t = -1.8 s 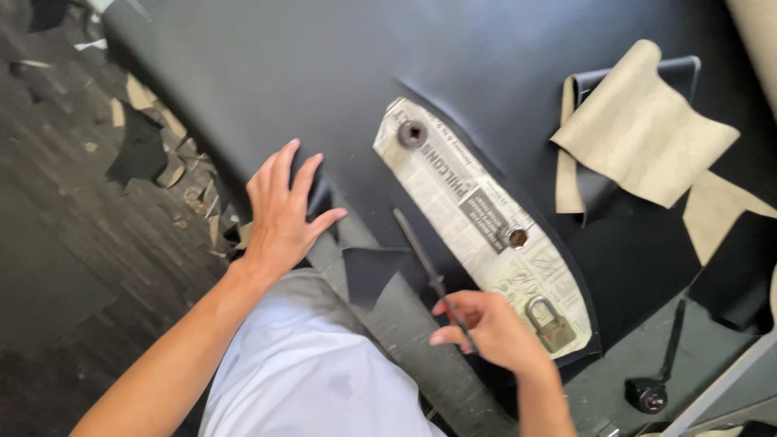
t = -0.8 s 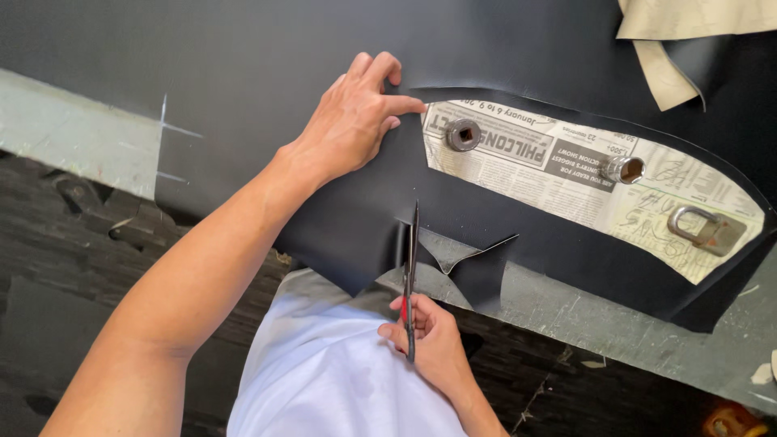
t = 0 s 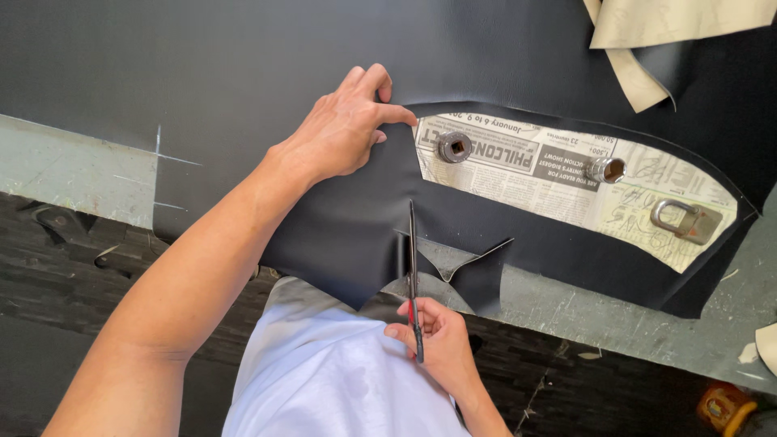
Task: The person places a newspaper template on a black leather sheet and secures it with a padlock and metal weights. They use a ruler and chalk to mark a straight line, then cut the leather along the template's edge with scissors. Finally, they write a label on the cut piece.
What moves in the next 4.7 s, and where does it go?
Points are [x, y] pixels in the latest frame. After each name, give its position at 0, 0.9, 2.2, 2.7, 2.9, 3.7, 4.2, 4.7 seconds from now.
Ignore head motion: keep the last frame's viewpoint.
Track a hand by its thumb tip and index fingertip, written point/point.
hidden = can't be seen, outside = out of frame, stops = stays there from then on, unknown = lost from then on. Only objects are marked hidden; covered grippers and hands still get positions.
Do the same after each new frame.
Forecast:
red-handled scissors: [414, 284] [420, 227] [441, 236] [697, 299] [707, 292] outside stops
brass padlock: [686, 221] [686, 221] [686, 221] [686, 221] [686, 221] [686, 221] [673, 220] [654, 136]
white marking pencil: hidden hidden outside outside outside outside [776, 276] outside
small pointed black leather offcut: [480, 280] [480, 280] hidden [469, 277] [420, 292] hidden hidden hidden
left hand: [377, 139]/[412, 125] [363, 129]/[419, 123] [369, 139]/[400, 105] [451, 278]/[476, 250] [392, 287]/[417, 270] [615, 293]/[641, 286] [635, 229]/[681, 195] [633, 151]/[685, 113]
right hand: [387, 329]/[398, 313] [396, 275]/[408, 266] [423, 289]/[432, 271] [642, 314]/[689, 305] [664, 311]/[703, 297] outside outside outside

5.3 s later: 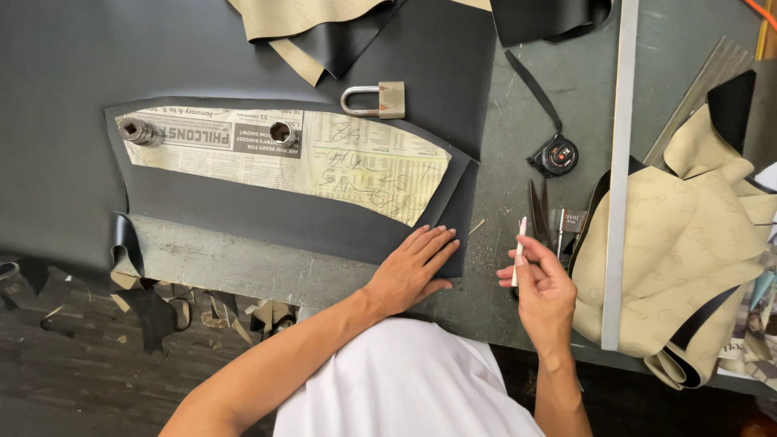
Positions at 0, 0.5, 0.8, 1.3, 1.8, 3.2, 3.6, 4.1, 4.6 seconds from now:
white marking pencil: [518, 251] [501, 262] [514, 271] [611, 282] [512, 279] [491, 283] [494, 286] [482, 295] [477, 300]
tapered black leather scrap with beige back: [453, 231] [452, 233] [451, 236] [546, 309] [468, 271] [483, 274] stops
left hand: [450, 286]/[456, 244] [447, 288]/[447, 271] [437, 282]/[437, 261] [525, 320]/[531, 305] [436, 281]/[432, 247] [439, 289]/[450, 246] stops
right hand: [518, 259]/[519, 237] [484, 272]/[490, 252] [518, 254]/[503, 266] [619, 274]/[602, 254] [509, 273]/[500, 254] [477, 275]/[475, 263] [477, 279]/[475, 267] [465, 287]/[464, 272] [458, 290]/[456, 277]

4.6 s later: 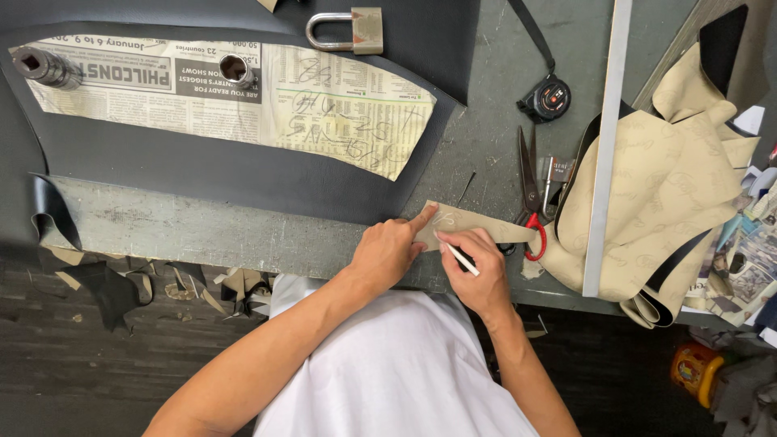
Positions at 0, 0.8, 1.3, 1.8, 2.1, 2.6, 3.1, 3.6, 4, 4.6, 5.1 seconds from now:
white marking pencil: [459, 256] [459, 261] [483, 255] [482, 254] [469, 261] [471, 261] [475, 260] [469, 233] [465, 228] [455, 267] [460, 268]
right hand: [443, 247]/[440, 234] [444, 253]/[440, 241] [468, 246]/[468, 235] [467, 246]/[466, 234] [455, 252]/[452, 240] [454, 254]/[450, 241] [457, 256]/[452, 244] [455, 227]/[454, 215] [450, 222]/[448, 210] [440, 259]/[439, 246] [445, 260]/[443, 248]

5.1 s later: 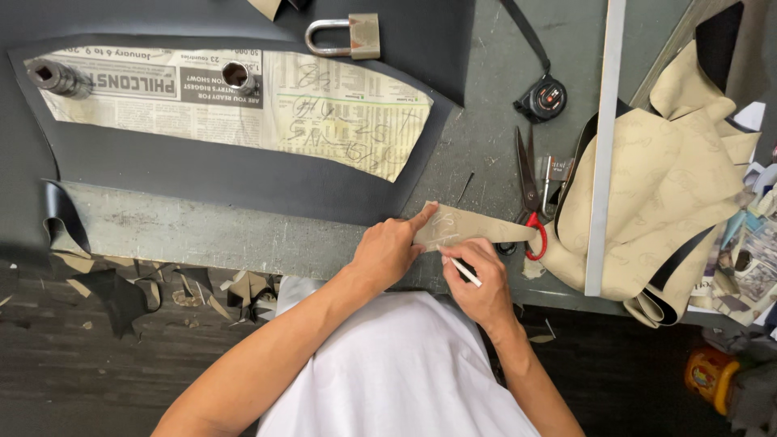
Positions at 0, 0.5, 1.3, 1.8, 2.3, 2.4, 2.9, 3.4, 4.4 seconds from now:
brass padlock: [345, 36] [345, 36] [345, 36] [345, 36] [357, 38] [406, 37] [539, 66] stops
dark metal socket weight: [56, 78] [56, 78] [56, 78] [56, 78] [56, 78] [56, 78] [92, 86] [220, 65] [516, 18]
newspaper template: [229, 100] [229, 100] [229, 100] [229, 100] [229, 100] [229, 100] [229, 100] [229, 100] [60, 39]
white marking pencil: [461, 268] [495, 244] [499, 206] [456, 132] [394, 30] [444, 36] [572, 84] [524, 246] [433, 185]
left hand: [420, 250]/[432, 198] [419, 251]/[431, 200] [410, 242]/[423, 219] [308, 185]/[298, 153] [246, 75]/[256, 34] [168, 67]/[153, 6] [127, 77]/[97, 73] [494, 59]/[501, 20] [92, 59]/outside
right hand: [446, 261]/[443, 249] [479, 235]/[481, 224] [481, 186]/[471, 171] [445, 110]/[439, 100] [363, 68]/[363, 10] [404, 62]/[420, 10] [528, 72]/[576, 38] [506, 220]/[532, 201] [434, 168]/[416, 149]

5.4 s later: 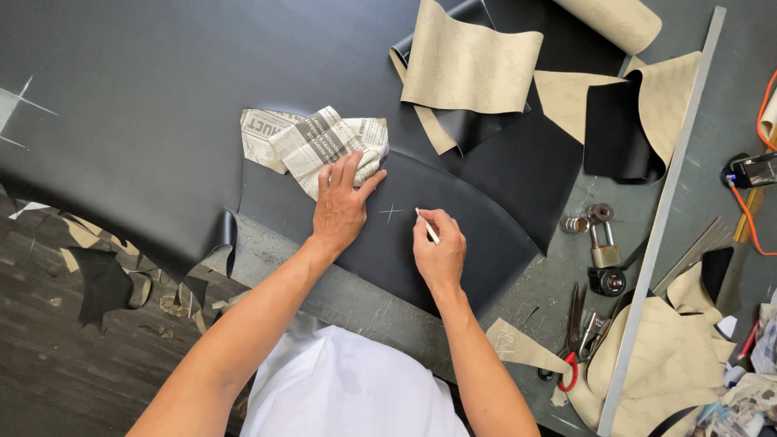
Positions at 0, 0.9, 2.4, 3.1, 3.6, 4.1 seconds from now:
newspaper template: [316, 146] [317, 147] [458, 260] [579, 312] [666, 334] [664, 372]
white marking pencil: [427, 226] [438, 238] [547, 344] [579, 329] [609, 368] [650, 362]
left hand: [361, 192]/[383, 168] [359, 192]/[381, 169] [457, 317]/[494, 266] [548, 368]/[565, 329] [576, 366]/[587, 351] [555, 371]/[572, 341]
right hand: [418, 218]/[419, 212] [429, 229]/[429, 223] [532, 328]/[531, 311] [555, 337]/[553, 315] [583, 366]/[590, 340] [624, 377]/[632, 366]

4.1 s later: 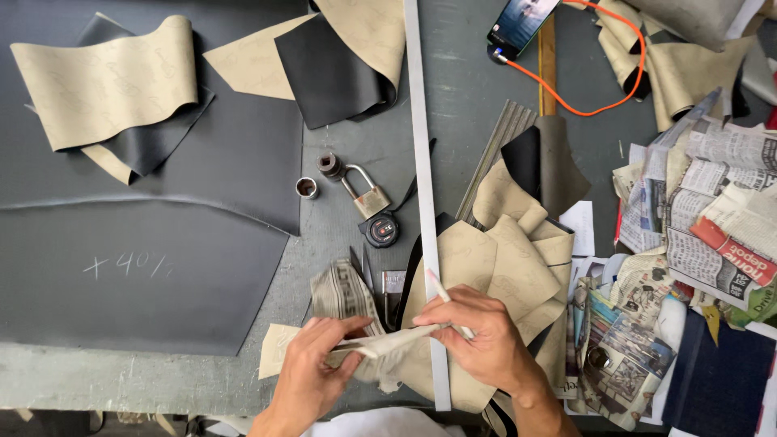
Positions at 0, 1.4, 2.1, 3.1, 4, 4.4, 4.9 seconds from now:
newspaper template: [362, 328] hidden [720, 213] [706, 226] stops
white marking pencil: [449, 303] hidden [753, 268] [588, 290] [331, 344] [296, 362] [260, 356]
left hand: [362, 356]/[365, 315] [124, 332]/[104, 321] [141, 321]/[117, 313] [143, 313]/[118, 304] [312, 339]/[314, 328] [270, 332]/[276, 334] [252, 335]/[256, 336]
right hand: [431, 333]/[420, 318] outside [734, 253]/[730, 233] [571, 287]/[561, 267] [335, 372]/[311, 366] [283, 374]/[269, 348] [272, 368]/[258, 381]

